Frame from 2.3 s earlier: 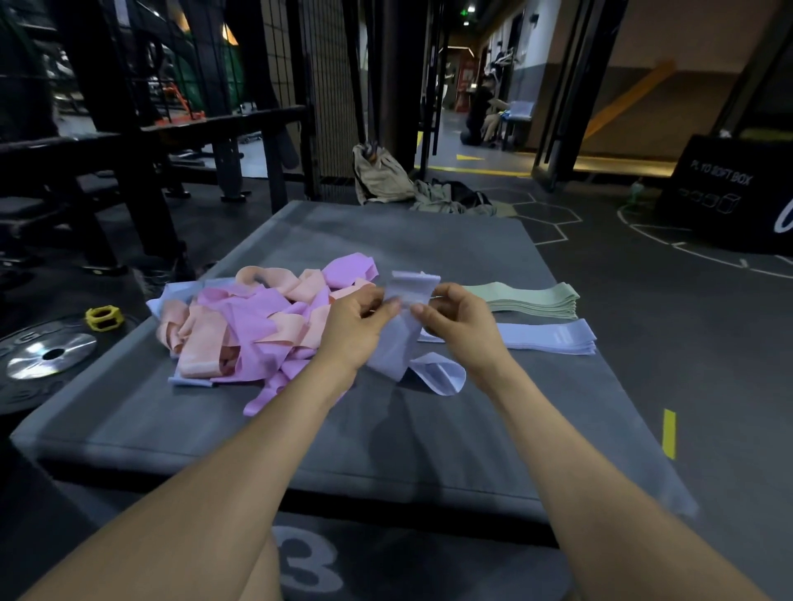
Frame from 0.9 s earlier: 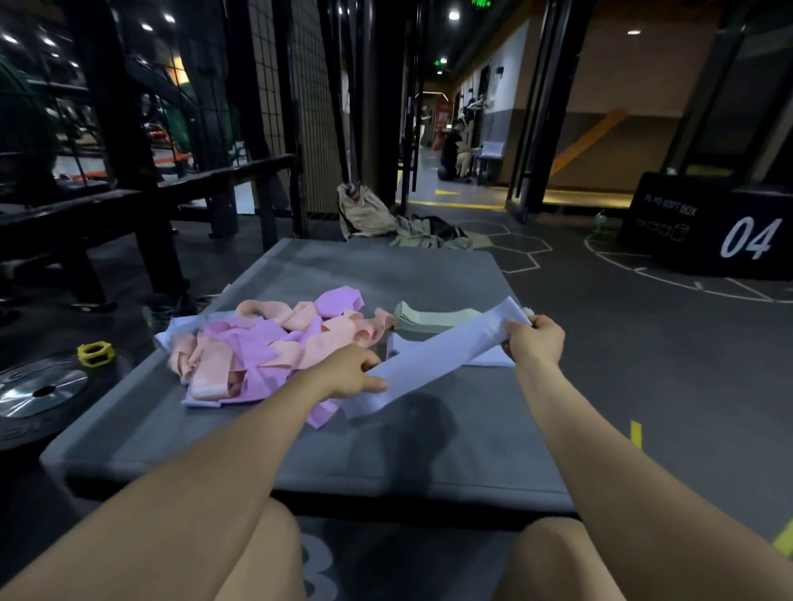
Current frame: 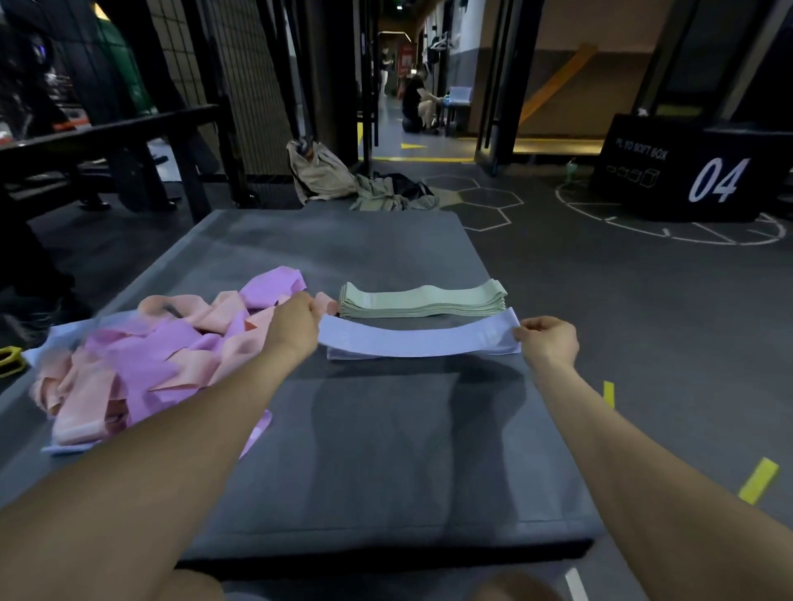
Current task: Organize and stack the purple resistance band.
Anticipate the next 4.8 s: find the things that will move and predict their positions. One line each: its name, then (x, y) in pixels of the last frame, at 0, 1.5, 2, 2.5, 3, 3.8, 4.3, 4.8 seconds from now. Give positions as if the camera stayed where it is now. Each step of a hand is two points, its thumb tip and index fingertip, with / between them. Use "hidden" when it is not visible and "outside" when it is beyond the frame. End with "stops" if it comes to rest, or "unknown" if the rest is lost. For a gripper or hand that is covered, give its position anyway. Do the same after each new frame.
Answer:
lavender-blue resistance band: (419, 340) (441, 340) (444, 338) (442, 338) (421, 343) (443, 339) stops
lavender-blue resistance band: (64, 335) (64, 335) (64, 335) (64, 335) (64, 335) (64, 335) (128, 321) (144, 296)
left hand: (310, 304)/(314, 309) (346, 362)/(342, 316) (344, 364)/(339, 320) (351, 349)/(346, 311) (371, 351)/(375, 334) (184, 316)/(196, 303) (90, 318)/(66, 311) (101, 313)/(96, 315)
right hand: (522, 333)/(516, 326) (364, 362)/(369, 326) (369, 367)/(370, 330) (368, 367)/(367, 331) (412, 358)/(414, 324) (243, 320)/(247, 299) (155, 322)/(159, 312) (152, 326)/(162, 319)

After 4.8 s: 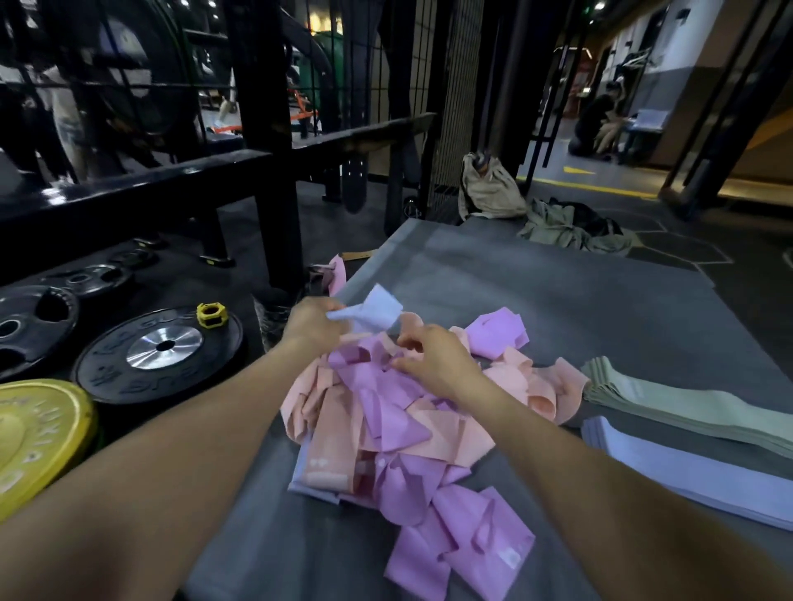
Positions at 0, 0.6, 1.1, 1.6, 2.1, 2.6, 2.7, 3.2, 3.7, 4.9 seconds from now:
lavender-blue resistance band: (369, 311) (478, 301) (528, 410) (763, 492) (680, 535) (649, 535) (644, 541) (558, 504) (571, 511) (599, 500)
lavender-blue resistance band: (310, 483) (469, 426) outside stops
left hand: (341, 326)/(341, 331) (483, 261)/(490, 262) (544, 413)/(538, 381) outside (660, 544)/(642, 485) (639, 510)/(647, 507) (620, 537)/(645, 529) (454, 408)/(455, 404) (438, 410)/(438, 404) (470, 448)/(470, 420)
right hand: (392, 360)/(399, 352) (544, 325)/(543, 316) (583, 487)/(585, 442) outside (739, 567)/outside (731, 532)/(740, 558) (737, 526)/(724, 516) outside (734, 518)/outside (792, 574)/(768, 545)

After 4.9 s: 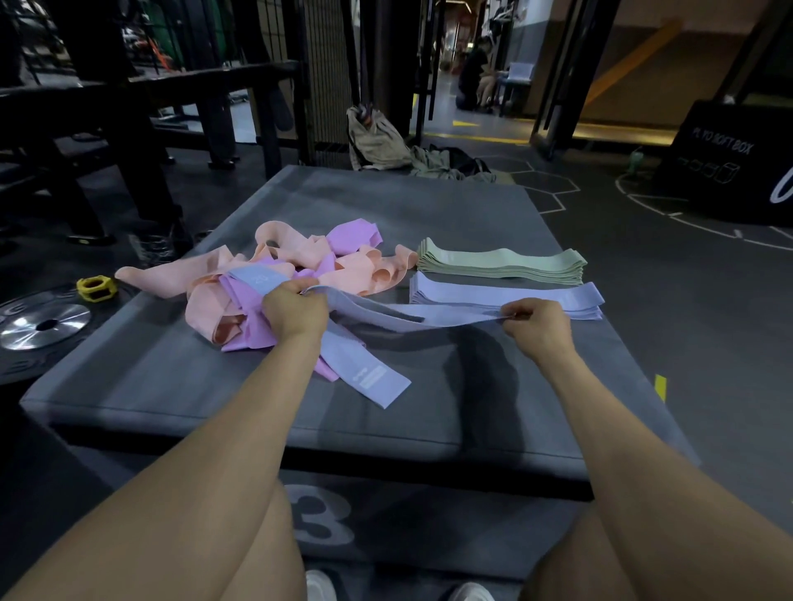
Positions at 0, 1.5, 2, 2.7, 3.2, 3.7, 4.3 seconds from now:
lavender-blue resistance band: (411, 317) (440, 343) (454, 346) (464, 350) (477, 349) (478, 305) (507, 273)
left hand: (313, 293)/(315, 278) (339, 308)/(334, 304) (437, 336)/(440, 322) (444, 333)/(445, 337) (492, 330)/(490, 299) (509, 248)/(506, 243) (498, 154)/(507, 153)
right hand: (508, 324)/(500, 315) (536, 322)/(533, 316) (533, 330)/(533, 326) (547, 342)/(547, 336) (511, 318)/(519, 306) (482, 306)/(484, 289) (493, 325)/(501, 315)

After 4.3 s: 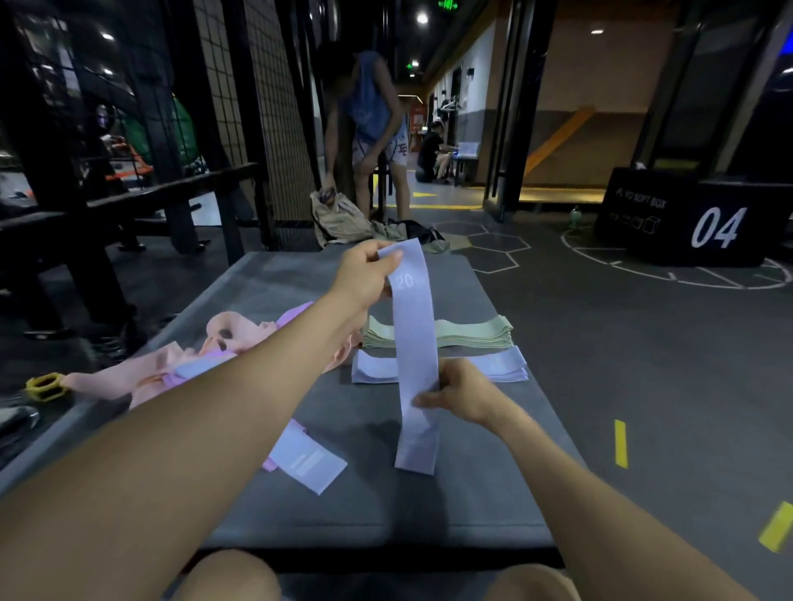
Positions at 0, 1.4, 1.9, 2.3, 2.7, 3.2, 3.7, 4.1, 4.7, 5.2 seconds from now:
lavender-blue resistance band: (416, 354) (438, 362) (450, 361) (447, 359) (447, 361) (448, 361) (453, 357) (446, 364) (452, 365) (440, 362)
left hand: (397, 256)/(402, 257) (359, 361)/(357, 357) (350, 354)/(354, 354) (354, 361)/(356, 359) (373, 379)/(364, 350) (366, 390)/(367, 358) (388, 376)/(386, 332) (429, 388)/(426, 353) (446, 383)/(442, 355) (421, 371)/(422, 347)
right hand: (413, 401)/(417, 392) (514, 352)/(518, 349) (384, 371)/(390, 351) (382, 380)/(383, 358) (384, 383)/(384, 358) (385, 383)/(385, 356) (397, 384)/(396, 352) (471, 386)/(472, 357) (498, 382)/(491, 356) (448, 370)/(444, 346)

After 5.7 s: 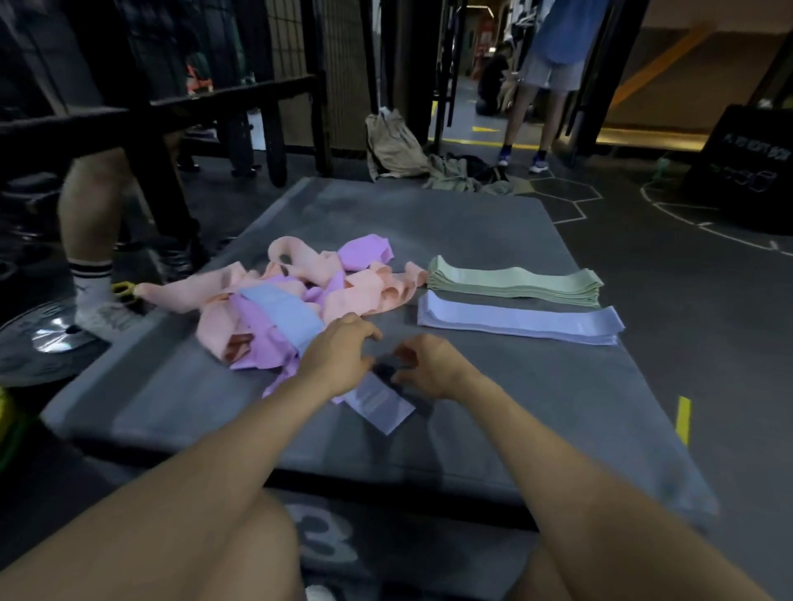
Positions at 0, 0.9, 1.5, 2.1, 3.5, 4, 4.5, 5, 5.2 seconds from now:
lavender-blue resistance band: (301, 328) (324, 331) (432, 351) (483, 318) (499, 322) (495, 321) (497, 321) (500, 320) (526, 320)
left hand: (371, 356)/(378, 333) (384, 350)/(388, 337) (397, 340)/(386, 333) (395, 292)/(387, 280) (427, 285)/(427, 290) (423, 291)/(423, 284) (442, 310)/(435, 288) (440, 307)/(431, 284) (424, 299)/(422, 279)
right hand: (396, 376)/(399, 362) (424, 346)/(423, 349) (525, 346)/(527, 352) (590, 315)/(598, 316) (519, 311)/(523, 291) (477, 334)/(479, 304) (479, 332)/(485, 308) (477, 331)/(479, 303) (458, 312)/(457, 293)

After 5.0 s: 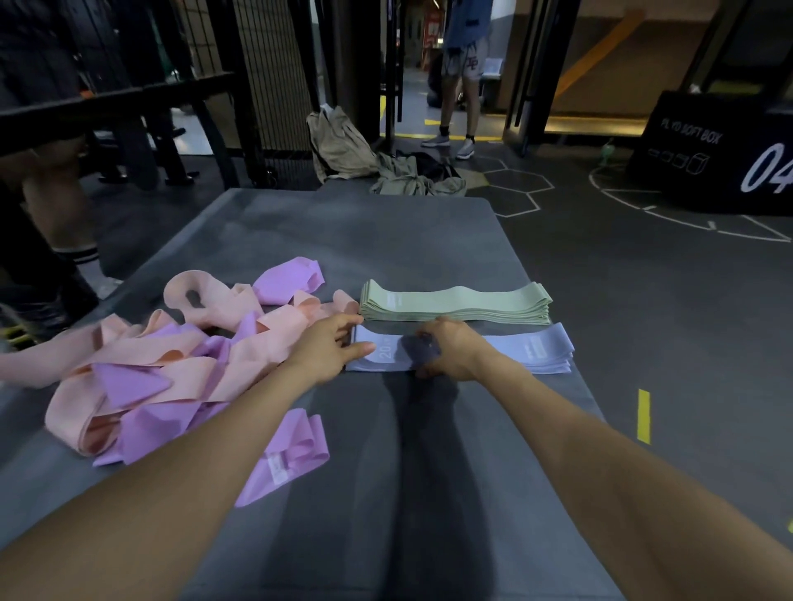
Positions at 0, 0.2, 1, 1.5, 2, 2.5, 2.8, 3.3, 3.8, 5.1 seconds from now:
lavender-blue resistance band: (444, 349) (469, 351) (444, 368) (464, 355) (486, 350) (471, 351) (471, 348) (470, 348) (473, 344) (463, 342)
left hand: (371, 347)/(361, 317) (348, 342)/(346, 316) (252, 390)/(254, 366) (333, 351)/(334, 344) (347, 336)/(348, 328) (353, 351)/(363, 326) (367, 363)/(367, 317) (366, 367)/(367, 315) (371, 369)/(359, 319) (366, 360)/(363, 353)
right hand: (416, 370)/(418, 334) (390, 353)/(389, 327) (340, 382)/(342, 352) (399, 367)/(405, 339) (417, 361)/(425, 342) (365, 368)/(363, 326) (368, 361)/(363, 323) (372, 354)/(361, 322) (389, 342)/(389, 338) (380, 359)/(372, 350)

